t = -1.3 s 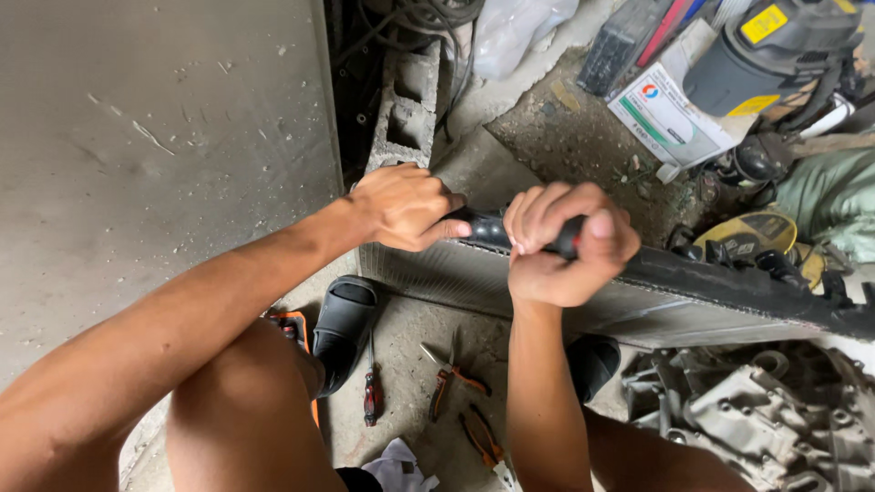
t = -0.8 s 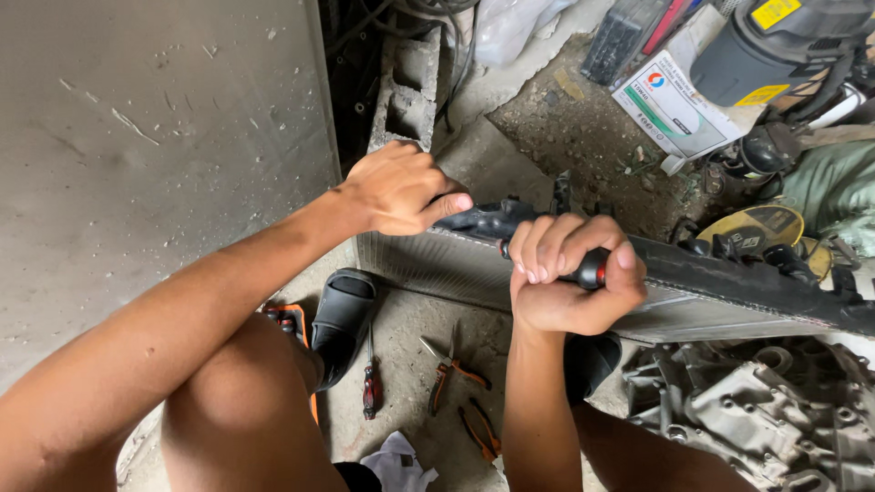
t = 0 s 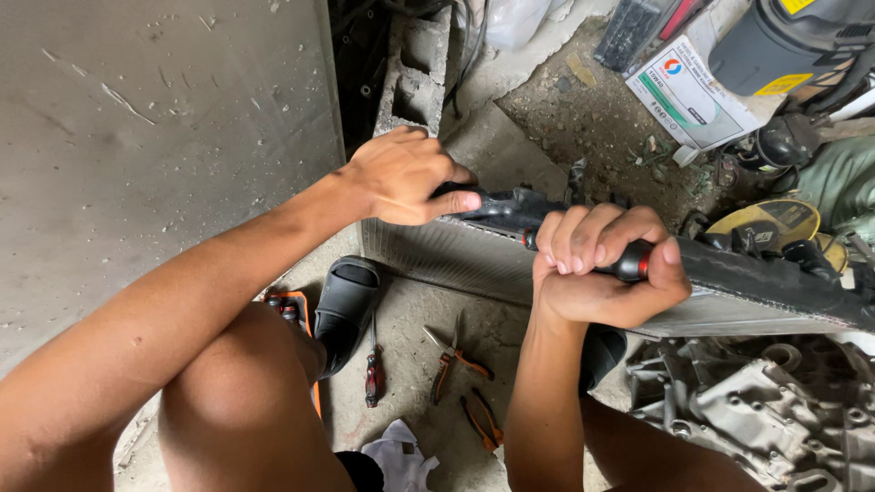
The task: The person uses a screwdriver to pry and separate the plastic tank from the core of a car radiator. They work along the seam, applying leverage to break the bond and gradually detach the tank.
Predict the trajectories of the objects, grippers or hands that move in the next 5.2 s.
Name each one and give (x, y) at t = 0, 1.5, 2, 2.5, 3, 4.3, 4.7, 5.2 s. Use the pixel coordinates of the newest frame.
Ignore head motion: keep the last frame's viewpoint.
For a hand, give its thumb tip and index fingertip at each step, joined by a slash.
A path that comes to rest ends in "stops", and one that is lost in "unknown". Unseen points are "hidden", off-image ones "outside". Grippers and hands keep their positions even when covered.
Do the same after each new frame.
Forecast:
large black and red screwdriver: (588, 253) (566, 156) (445, 248) (351, 229) (435, 105) (333, 218) (333, 189) (363, 131)
car radiator with black plastic tank: (615, 280) (607, 277) (595, 273) (605, 267) (597, 271) (607, 271) (604, 269) (613, 270)
left hand: (479, 207)/(468, 187) (477, 227)/(450, 194) (438, 215)/(452, 185) (451, 228)/(455, 186) (454, 209)/(460, 173) (445, 224)/(448, 186) (448, 223)/(453, 185) (457, 222)/(467, 183)
right hand: (681, 247)/(605, 263) (680, 96)/(613, 130) (411, 221)/(416, 230) (295, 209)/(333, 214) (409, 67)/(408, 120) (252, 201)/(298, 207) (249, 166)/(298, 179) (330, 72)/(354, 110)

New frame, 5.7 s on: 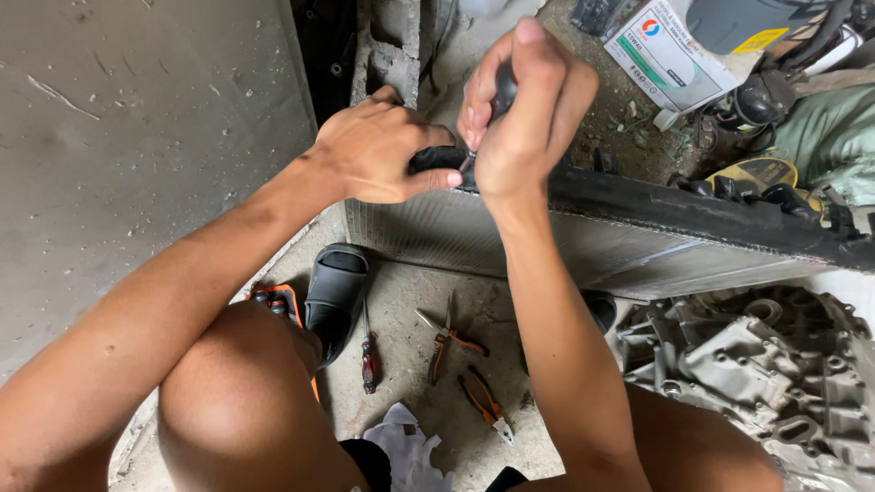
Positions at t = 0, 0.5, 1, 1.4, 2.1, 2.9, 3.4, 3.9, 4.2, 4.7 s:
large black and red screwdriver: (495, 107) (455, 208) (521, 209) (522, 121) (516, 189) (557, 223) (411, 350) (411, 380) stops
left hand: (457, 187)/(447, 147) (422, 194)/(424, 152) (444, 212)/(428, 159) (458, 203)/(429, 168) (460, 209)/(443, 153) (458, 166)/(439, 143) (458, 166)/(437, 143) (454, 169)/(435, 140) (459, 161)/(438, 138) (459, 143)/(438, 125)
right hand: (539, 37)/(492, 102) (445, 183)/(424, 211) (569, 176)/(511, 217) (588, 48)/(529, 109) (580, 170)/(502, 197) (608, 196)/(532, 244) (384, 342)/(401, 335) (377, 428)/(390, 432) (374, 435)/(389, 441) (377, 400)/(396, 407)

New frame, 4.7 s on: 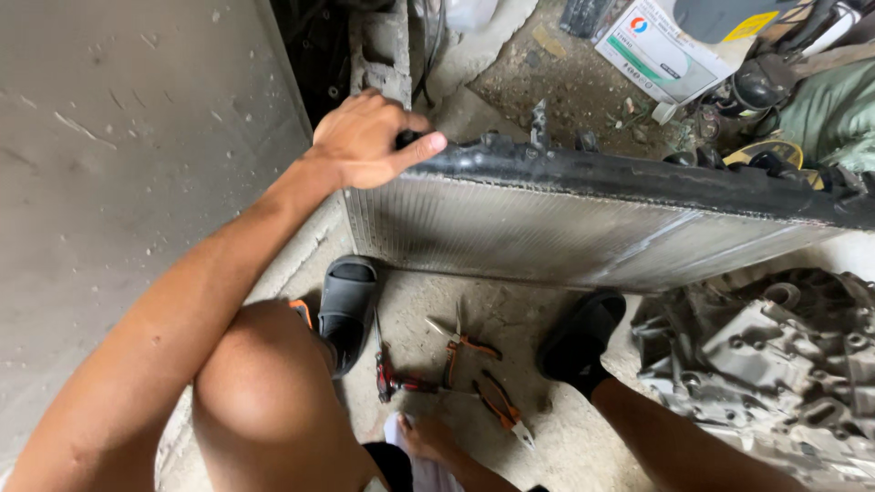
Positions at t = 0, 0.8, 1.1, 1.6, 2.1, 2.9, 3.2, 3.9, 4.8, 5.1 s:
large black and red screwdriver: (425, 387) (425, 389) (427, 344) (586, 189) (500, 136) (473, 153) (456, 198) (490, 59) (480, 123) (477, 83)
car radiator with black plastic tank: (588, 221) (588, 220) (588, 223) (587, 222) (573, 221) (566, 221) (572, 220) (575, 220) (560, 214) (561, 218)
white cloth rag: (420, 458) (411, 440) stops
left hand: (446, 147)/(428, 133) (443, 134)/(426, 134) (443, 130)/(424, 133) (447, 131)/(423, 131) (444, 155)/(427, 137) (439, 192)/(432, 148) (435, 192)/(429, 144) (450, 176)/(436, 146) (446, 185)/(435, 147) (449, 179)/(436, 147)
right hand: (393, 408)/(413, 413) (407, 396)/(406, 372) (408, 337)/(412, 322) (703, 163)/(587, 193) (579, 97)/(494, 138) (514, 122)/(468, 156) (471, 182)/(441, 191) outside/(497, 25) (530, 77)/(486, 114) (534, 2)/(484, 67)

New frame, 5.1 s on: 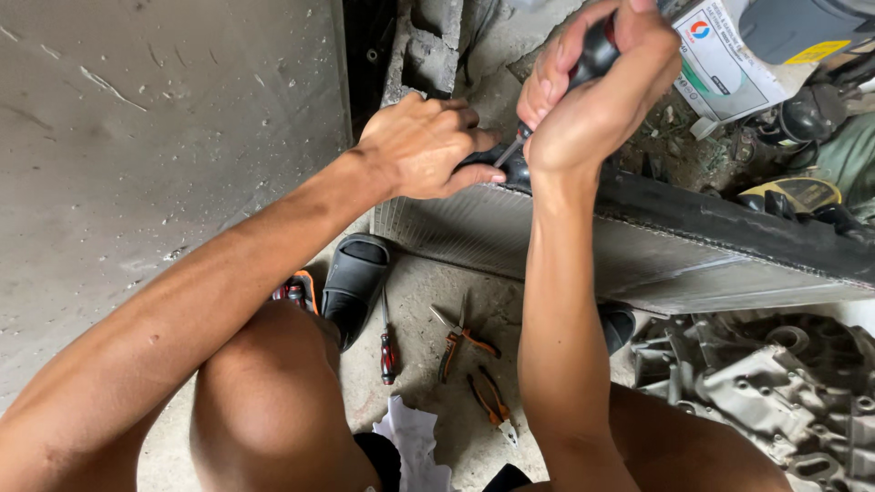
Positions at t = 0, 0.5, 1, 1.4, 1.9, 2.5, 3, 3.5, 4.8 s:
large black and red screwdriver: (563, 89) (571, 121) (580, 134) (561, 150) (499, 142) (519, 74) (573, 75) (546, 113) (556, 78)
car radiator with black plastic tank: (612, 246) (612, 243) (615, 245) (613, 251) (613, 242) (615, 242) (644, 251) (625, 252) (625, 249)
left hand: (499, 183)/(487, 142) (503, 190)/(489, 150) (503, 193)/(490, 145) (494, 195)/(482, 142) (460, 177)/(452, 156) (500, 179)/(478, 149) (502, 178)/(483, 146) (500, 189)/(490, 150) (507, 177)/(489, 151)
right hand: (664, 10)/(579, 72) (667, 50)/(591, 97) (670, 72)/(586, 133) (625, 108)/(558, 149) (468, 115)/(458, 138) outside/(531, 34) outside/(592, 20) (614, 34)/(551, 96) outside/(572, 42)

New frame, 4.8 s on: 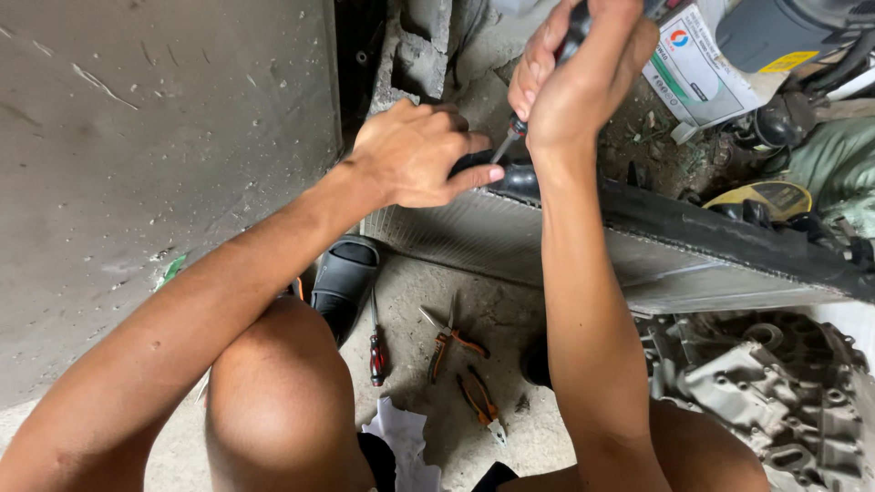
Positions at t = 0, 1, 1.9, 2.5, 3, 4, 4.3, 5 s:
large black and red screwdriver: (547, 82) hidden (519, 113) (558, 83) (562, 145) (554, 86) (533, 92) (550, 121)
left hand: (498, 178)/(480, 153) (497, 159)/(473, 146) (476, 187)/(466, 155) (497, 189)/(483, 164) (498, 202)/(484, 153) (495, 187)/(481, 152) (499, 183)/(483, 148) (494, 193)/(483, 155)

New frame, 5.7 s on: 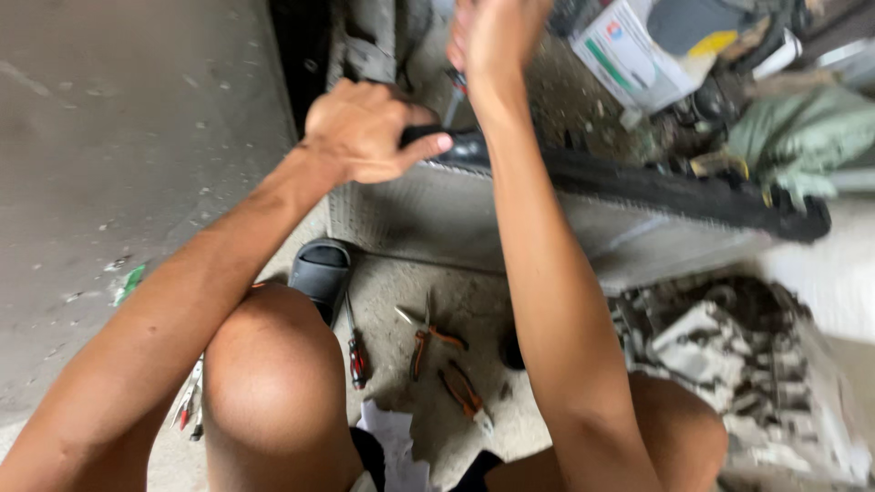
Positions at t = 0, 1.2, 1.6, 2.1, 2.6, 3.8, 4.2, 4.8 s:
large black and red screwdriver: (465, 61) (446, 119) (405, 104) (307, 119) (382, 24) (468, 95) (457, 86) (449, 52)
car radiator with black plastic tank: (567, 213) (556, 214) (550, 219) (567, 219) (557, 219) (550, 218) (546, 219) (564, 226)
left hand: (445, 143)/(428, 127) (424, 167)/(408, 119) (395, 165)/(389, 129) (419, 164)/(418, 117) (388, 160)/(396, 132) (437, 168)/(414, 126) (431, 165)/(413, 128) (438, 147)/(416, 138)
right hand: outside/(484, 4) (480, 62)/(441, 114) (367, 63)/(386, 113) (229, 81)/(280, 111) outside/(364, 19) (516, 24)/(474, 90) (494, 14)/(454, 85) outside/(458, 7)

